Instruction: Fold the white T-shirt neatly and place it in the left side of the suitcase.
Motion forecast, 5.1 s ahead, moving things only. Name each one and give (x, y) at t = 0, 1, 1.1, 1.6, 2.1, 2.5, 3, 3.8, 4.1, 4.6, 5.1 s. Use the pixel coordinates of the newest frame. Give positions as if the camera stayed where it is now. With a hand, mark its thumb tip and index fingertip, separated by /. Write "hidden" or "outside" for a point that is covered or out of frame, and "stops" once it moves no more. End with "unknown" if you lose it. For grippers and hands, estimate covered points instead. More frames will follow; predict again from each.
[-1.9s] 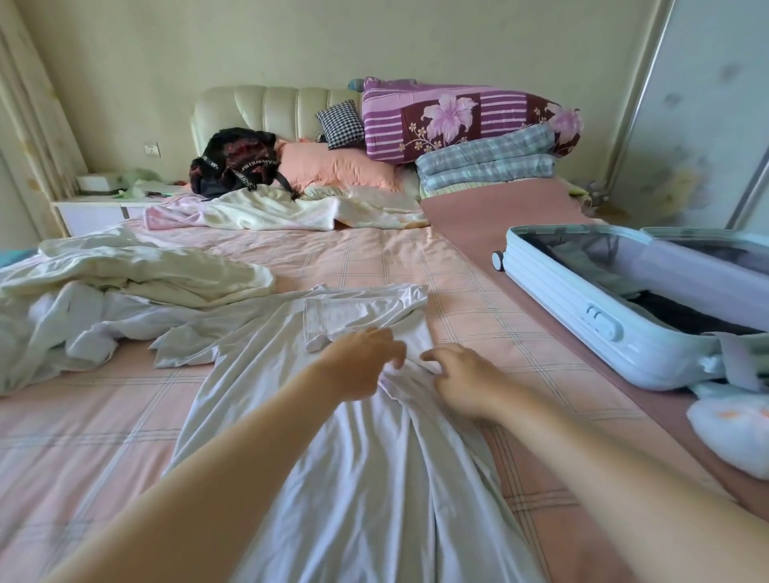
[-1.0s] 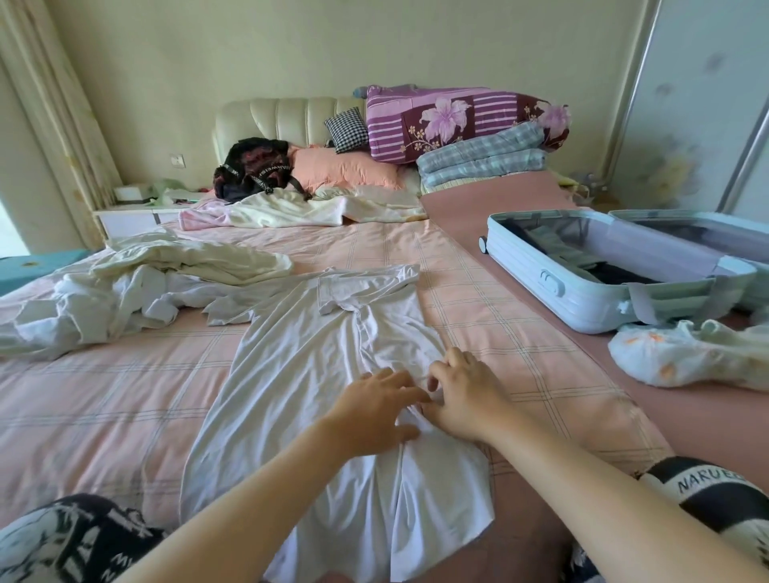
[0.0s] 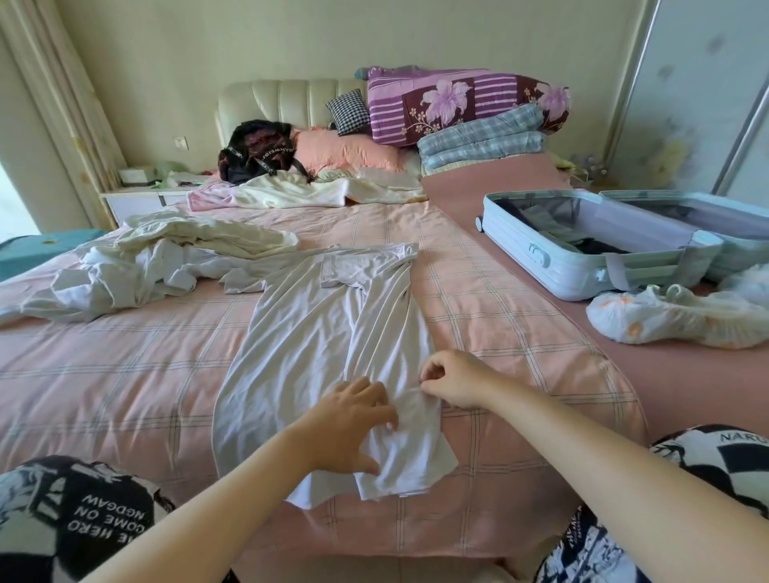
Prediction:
white T-shirt: (336, 343) (354, 322) (352, 319) (361, 317) (352, 315) (327, 312) (325, 306) (355, 303) (358, 302) (360, 307) (363, 313)
left hand: (382, 457)/(388, 430) (332, 274)/(342, 279) (310, 272)/(318, 278) (334, 244)/(335, 249) (314, 253)/(320, 248) (249, 265)/(242, 260) (241, 249)/(242, 255) (333, 277)/(330, 264) (347, 287)/(339, 276) (343, 273)/(353, 276) (320, 253)/(328, 256)
right hand: (419, 384)/(421, 381) (384, 294)/(385, 277) (383, 287)/(389, 276) (407, 249)/(402, 249) (355, 259)/(352, 251) (294, 269)/(290, 260) (271, 267)/(271, 247) (361, 269)/(344, 265) (370, 263)/(362, 266) (391, 253)/(385, 257) (390, 240)/(391, 245)

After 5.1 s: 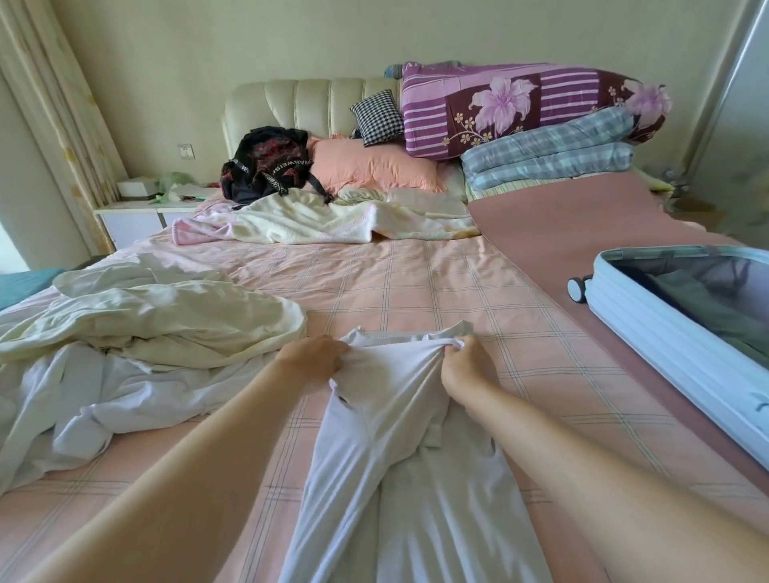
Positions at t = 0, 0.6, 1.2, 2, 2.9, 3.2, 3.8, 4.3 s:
white T-shirt: (406, 475) (410, 459) (401, 546) outside outside outside outside outside
left hand: (336, 355)/(348, 354) (368, 358)/(368, 354) (345, 461)/(333, 458) outside outside outside outside (315, 450)/(338, 444)
right hand: (454, 343)/(454, 344) (435, 352)/(426, 325) (384, 476)/(382, 431) outside outside outside outside (409, 470)/(380, 431)

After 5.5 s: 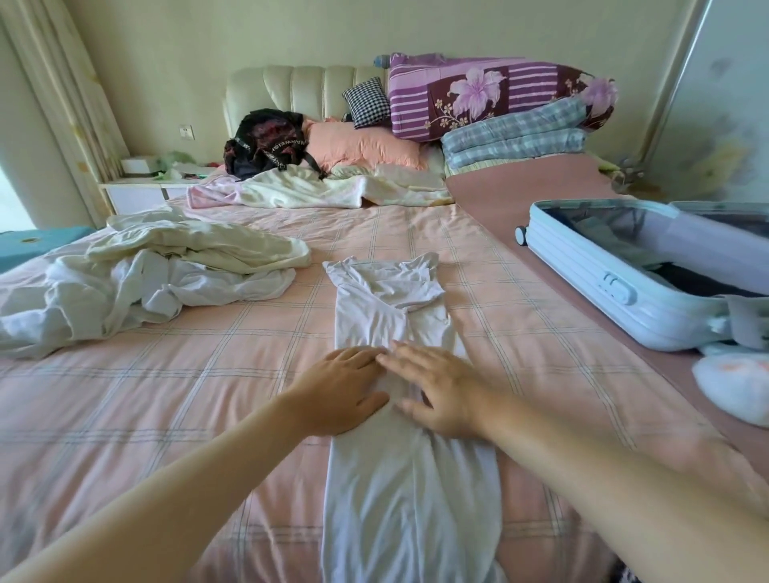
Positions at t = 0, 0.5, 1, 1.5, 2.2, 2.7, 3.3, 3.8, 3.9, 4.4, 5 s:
white T-shirt: (396, 403) (411, 419) (405, 376) (403, 353) (394, 341) (400, 338) (398, 324) (403, 331) (404, 330) (400, 342) (394, 334)
left hand: (388, 394)/(389, 356) (319, 564)/(392, 530) (349, 384)/(362, 406) (350, 353)/(385, 325) (350, 293)/(354, 282) (383, 308)/(387, 289) (429, 421)/(423, 344) (428, 427)/(439, 372) (428, 417)/(435, 370) (359, 314)/(355, 313) (394, 350)/(390, 326)
right hand: (397, 398)/(382, 351) (508, 543)/(422, 517) (473, 395)/(463, 412) (453, 329)/(421, 321) (442, 310)/(438, 308) (439, 305)/(441, 301) (463, 377)/(481, 382) (469, 365)/(490, 366) (481, 381)/(505, 379) (442, 321)/(445, 320) (406, 337)/(403, 314)

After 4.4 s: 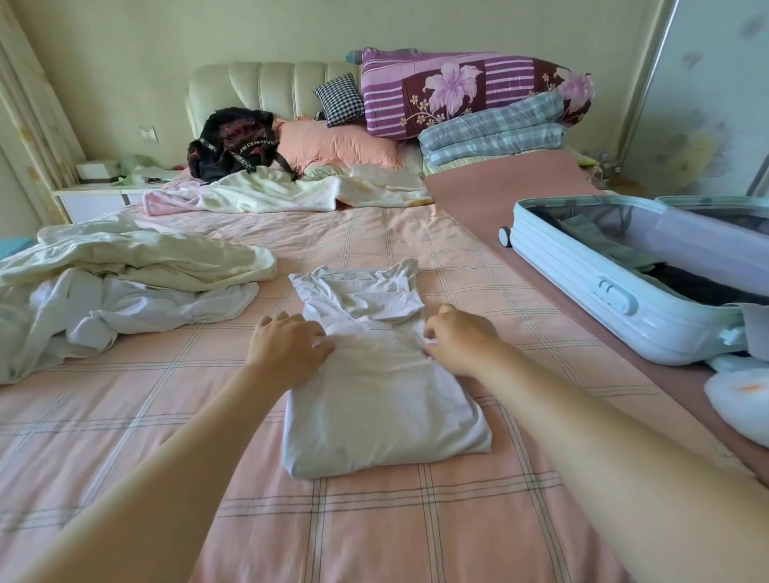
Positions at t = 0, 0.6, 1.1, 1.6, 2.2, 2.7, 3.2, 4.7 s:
white T-shirt: (376, 367) (368, 360) (362, 362) (370, 382) (365, 337) (376, 348) (376, 342) (392, 389)
left hand: (327, 336)/(323, 335) (366, 382)/(363, 349) (324, 467)/(345, 397) (311, 385)/(317, 395) (292, 280)/(298, 262) (343, 316)/(326, 297) (365, 346)/(361, 319) (377, 361)/(376, 342)
right hand: (422, 341)/(426, 339) (382, 363)/(378, 334) (419, 450)/(385, 386) (456, 372)/(470, 359) (424, 280)/(412, 255) (402, 314)/(410, 295) (397, 343)/(398, 316) (404, 357)/(400, 340)

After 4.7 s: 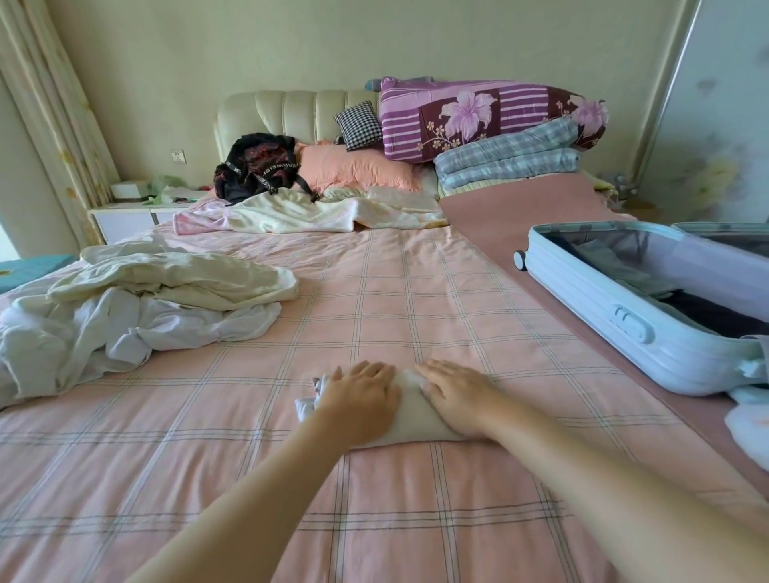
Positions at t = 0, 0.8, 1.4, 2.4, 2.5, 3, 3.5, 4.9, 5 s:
white T-shirt: (410, 411) (404, 387) (411, 410) (383, 401) (356, 407) (342, 406) (326, 411) (370, 376) (393, 382)
left hand: (395, 383)/(394, 364) (341, 407)/(355, 398) (402, 398)/(402, 358) (360, 333)/(372, 339) (320, 315)/(339, 334) (326, 363)/(324, 356) (298, 364)/(311, 356) (338, 390)/(347, 365) (356, 373)/(365, 341)
right hand: (422, 380)/(417, 362) (469, 387)/(450, 385) (423, 389)/(411, 359) (403, 344)/(408, 335) (359, 349)/(366, 348) (352, 401)/(351, 360) (324, 419)/(330, 374) (422, 419)/(404, 385) (430, 437)/(422, 385)

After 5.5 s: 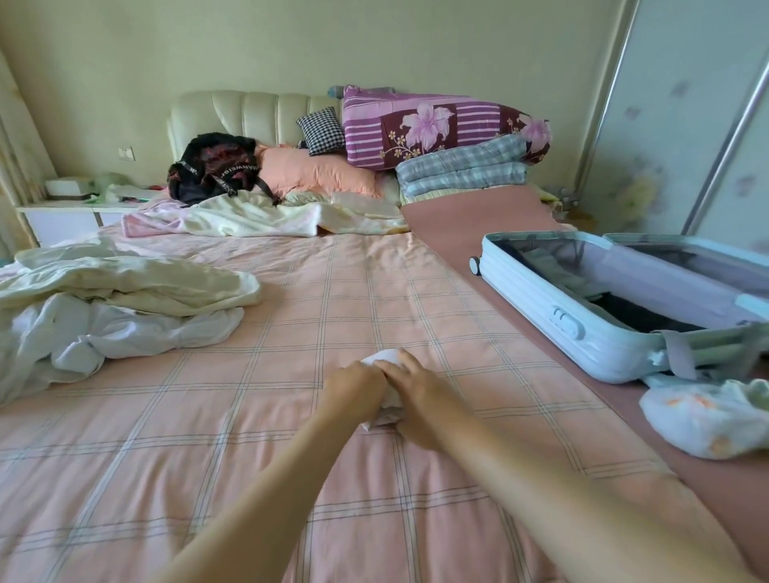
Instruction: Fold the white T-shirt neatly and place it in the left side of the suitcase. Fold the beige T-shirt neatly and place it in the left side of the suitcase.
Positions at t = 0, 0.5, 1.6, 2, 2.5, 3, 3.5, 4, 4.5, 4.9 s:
white T-shirt: (387, 387) (480, 338) (588, 249) (576, 251) (589, 247) (581, 249) (582, 241) (599, 232) hidden hidden
beige T-shirt: (126, 280) (126, 280) (126, 280) (126, 280) (126, 280) (126, 280) (126, 280) (126, 280) (148, 287) (148, 291)
left hand: (369, 373)/(365, 383) (453, 345)/(464, 352) (566, 266)/(556, 257) (554, 265)/(551, 264) (552, 273)/(554, 264) (584, 283)/(575, 260) (579, 267)/(565, 255) (432, 237)/(420, 232) (158, 292)/(150, 273) (64, 295)/(58, 261)
right hand: (395, 407)/(374, 361) (463, 396)/(467, 340) (590, 278)/(570, 256) (566, 259)/(561, 262) (571, 265)/(562, 262) (568, 263)/(565, 256) (569, 252)/(564, 241) (449, 236)/(436, 232) (198, 299)/(192, 292) (162, 292)/(146, 274)

